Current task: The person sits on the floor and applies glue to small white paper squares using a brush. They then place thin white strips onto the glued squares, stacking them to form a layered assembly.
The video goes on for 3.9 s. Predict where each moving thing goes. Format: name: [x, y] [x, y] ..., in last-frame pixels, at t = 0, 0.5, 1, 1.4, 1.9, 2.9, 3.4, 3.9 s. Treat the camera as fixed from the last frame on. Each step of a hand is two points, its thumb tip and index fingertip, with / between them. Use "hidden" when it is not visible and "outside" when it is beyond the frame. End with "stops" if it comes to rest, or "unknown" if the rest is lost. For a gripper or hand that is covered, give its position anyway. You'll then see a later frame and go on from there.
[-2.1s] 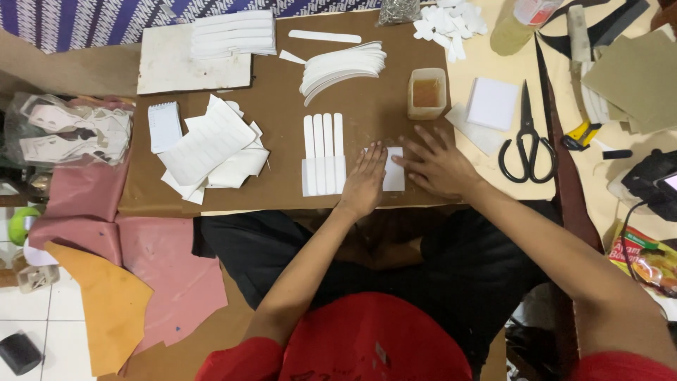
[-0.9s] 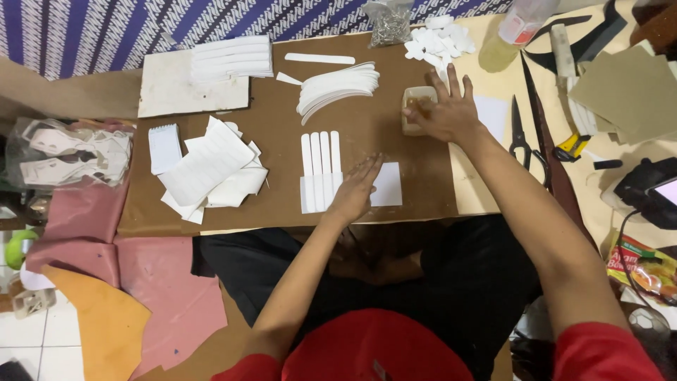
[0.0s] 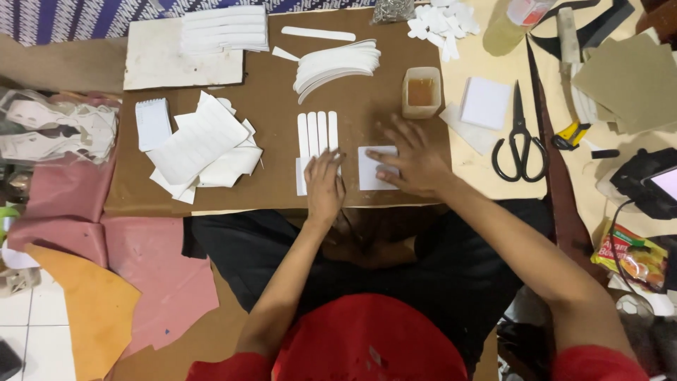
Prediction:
left hand: [336, 174]/[345, 157] [345, 189]/[361, 185] [331, 184]/[352, 179] [331, 183]/[352, 178] [332, 182]/[351, 179] [333, 183]/[353, 179] [333, 183]/[353, 179] [345, 183]/[356, 173]
right hand: [377, 176]/[370, 155] [375, 174]/[365, 155] [377, 185]/[362, 175] [381, 201]/[363, 188] [380, 207]/[364, 191] [379, 204]/[365, 189] [372, 186]/[362, 166] [411, 113]/[416, 91]

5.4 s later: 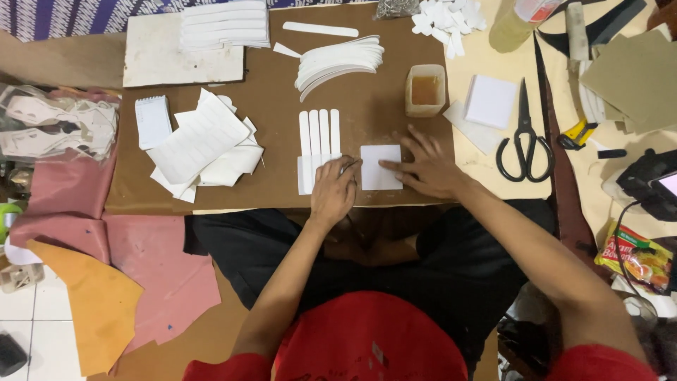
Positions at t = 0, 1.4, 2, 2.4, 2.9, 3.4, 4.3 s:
white paper square (glue-coated): [381, 167] [381, 167] [381, 167] [381, 167] [381, 166] [383, 163] [336, 138]
left hand: [350, 180]/[361, 166] [352, 177]/[362, 165] [356, 170]/[361, 159] [350, 163]/[350, 167] [362, 170]/[360, 171] [365, 162]/[364, 164] [310, 146]/[312, 140]
right hand: [397, 175]/[383, 166] [389, 203]/[389, 177] [405, 183]/[403, 169] [399, 186]/[392, 171] [394, 188]/[391, 172] [396, 183]/[396, 170] [364, 155]/[387, 119]

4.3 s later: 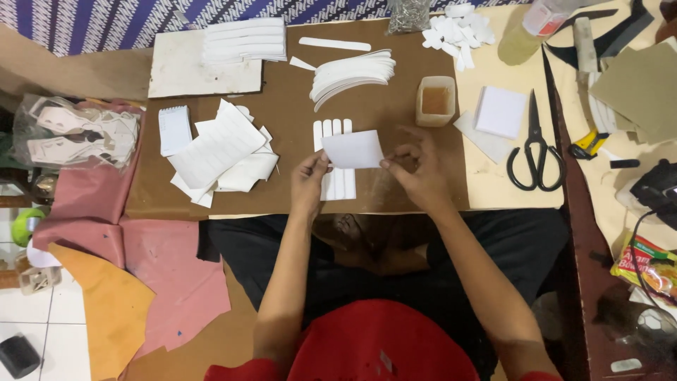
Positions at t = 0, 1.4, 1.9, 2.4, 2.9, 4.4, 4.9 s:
white paper square (glue-coated): [352, 149] [326, 140] [326, 140] [327, 141] [327, 139] stops
four white strips on paper backing: [336, 171] [336, 171] [336, 171] [336, 171] [336, 171] [336, 171] [324, 156]
left hand: [327, 158]/[329, 152] [310, 143]/[304, 143] [311, 143]/[303, 143] [319, 144]/[321, 129] [346, 146]/[338, 126] [328, 188]/[296, 178] [325, 180]/[303, 176]
right hand: [380, 165]/[402, 131] [349, 144]/[366, 134] [349, 143]/[365, 136] [346, 142]/[356, 135] [365, 152]/[378, 123] [385, 165]/[396, 141] [395, 163]/[410, 142]

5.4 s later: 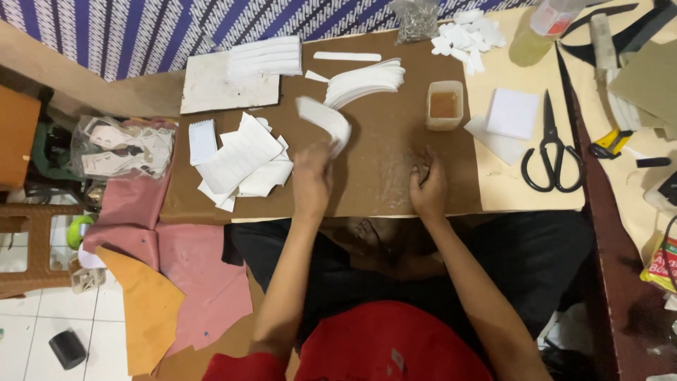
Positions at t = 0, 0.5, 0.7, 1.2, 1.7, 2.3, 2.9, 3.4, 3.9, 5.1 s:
white paper square (glue-coated): [317, 112] [360, 144] [360, 145] [357, 143] [349, 143] [343, 131] [295, 78] [288, 62] [282, 57] [282, 57]
four white strips on paper backing: [331, 123] [345, 157] [344, 159] [337, 148] [329, 142] [323, 136] [273, 79] [267, 63] stops
left hand: [329, 159]/[337, 146] [321, 186]/[310, 186] [305, 174]/[324, 180] [327, 162]/[307, 160] [339, 145]/[307, 150] [327, 144]/[298, 149] [283, 96]/[261, 98] [281, 75]/[268, 73] [305, 92]/[297, 93] [375, 174]/[380, 168]
right hand: [415, 170]/[428, 149] [414, 172]/[424, 152] [413, 173]/[423, 153] [414, 174]/[423, 154] [416, 173]/[425, 154] [416, 175]/[426, 158] [415, 185]/[423, 165] [415, 182]/[423, 164] [411, 172]/[417, 155] [491, 122]/[564, 99]

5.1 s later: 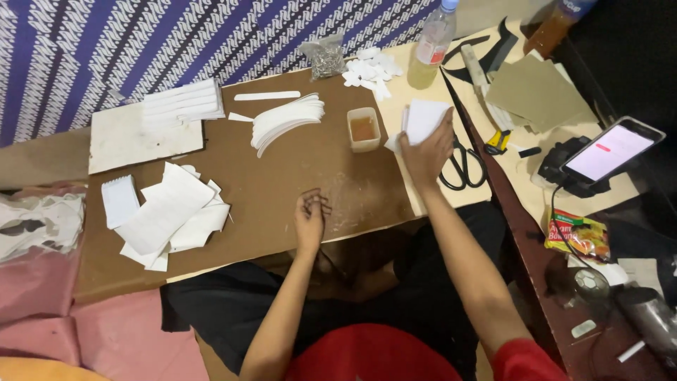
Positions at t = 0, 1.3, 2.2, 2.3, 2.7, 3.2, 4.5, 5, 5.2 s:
white paper square: [425, 121] [343, 192] [346, 182] [342, 180] [336, 180] [346, 182] [338, 193] [305, 181] [311, 205]
white paper square: [425, 121] [341, 194] [344, 183] [341, 181] [335, 182] [347, 184] [407, 171] [423, 155] [421, 157]
left hand: [316, 199]/[319, 193] [333, 195]/[333, 191] [341, 196]/[341, 194] [340, 194]/[340, 191] [346, 195]/[343, 193] [329, 184]/[336, 190] [318, 211]/[318, 203] [289, 193]/[289, 190] [300, 201]/[299, 196]
right hand: [403, 134]/[451, 108] [342, 215]/[364, 174] [348, 198]/[363, 166] [346, 200]/[364, 166] [350, 193]/[360, 166] [357, 188]/[368, 168] [436, 154]/[452, 147] [434, 150]/[458, 125] [429, 159]/[450, 126]

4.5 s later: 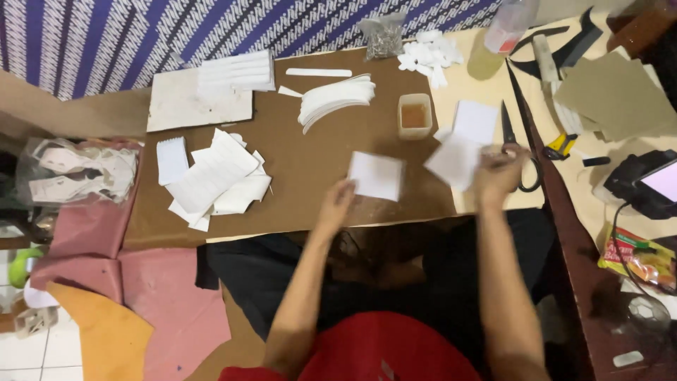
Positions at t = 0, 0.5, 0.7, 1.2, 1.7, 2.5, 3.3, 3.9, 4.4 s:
white paper square: [376, 176] [345, 159] [348, 184] [371, 178] stops
white paper square: [455, 162] [476, 146] [473, 149] [471, 141] stops
left hand: [353, 191]/[354, 183] [327, 168]/[327, 165] [337, 178]/[336, 173] [333, 176]/[335, 164] [350, 180]/[348, 180] [357, 186]/[352, 191] [370, 206]/[368, 167] [368, 207]/[368, 168] [370, 203]/[371, 172]
right hand: [489, 148]/[508, 143] [487, 144]/[519, 120] [479, 153]/[510, 120] [383, 177]/[403, 163] [385, 186]/[398, 169] [397, 131]/[413, 113] [417, 117]/[423, 125] [419, 121]/[426, 125] [388, 184]/[376, 169]

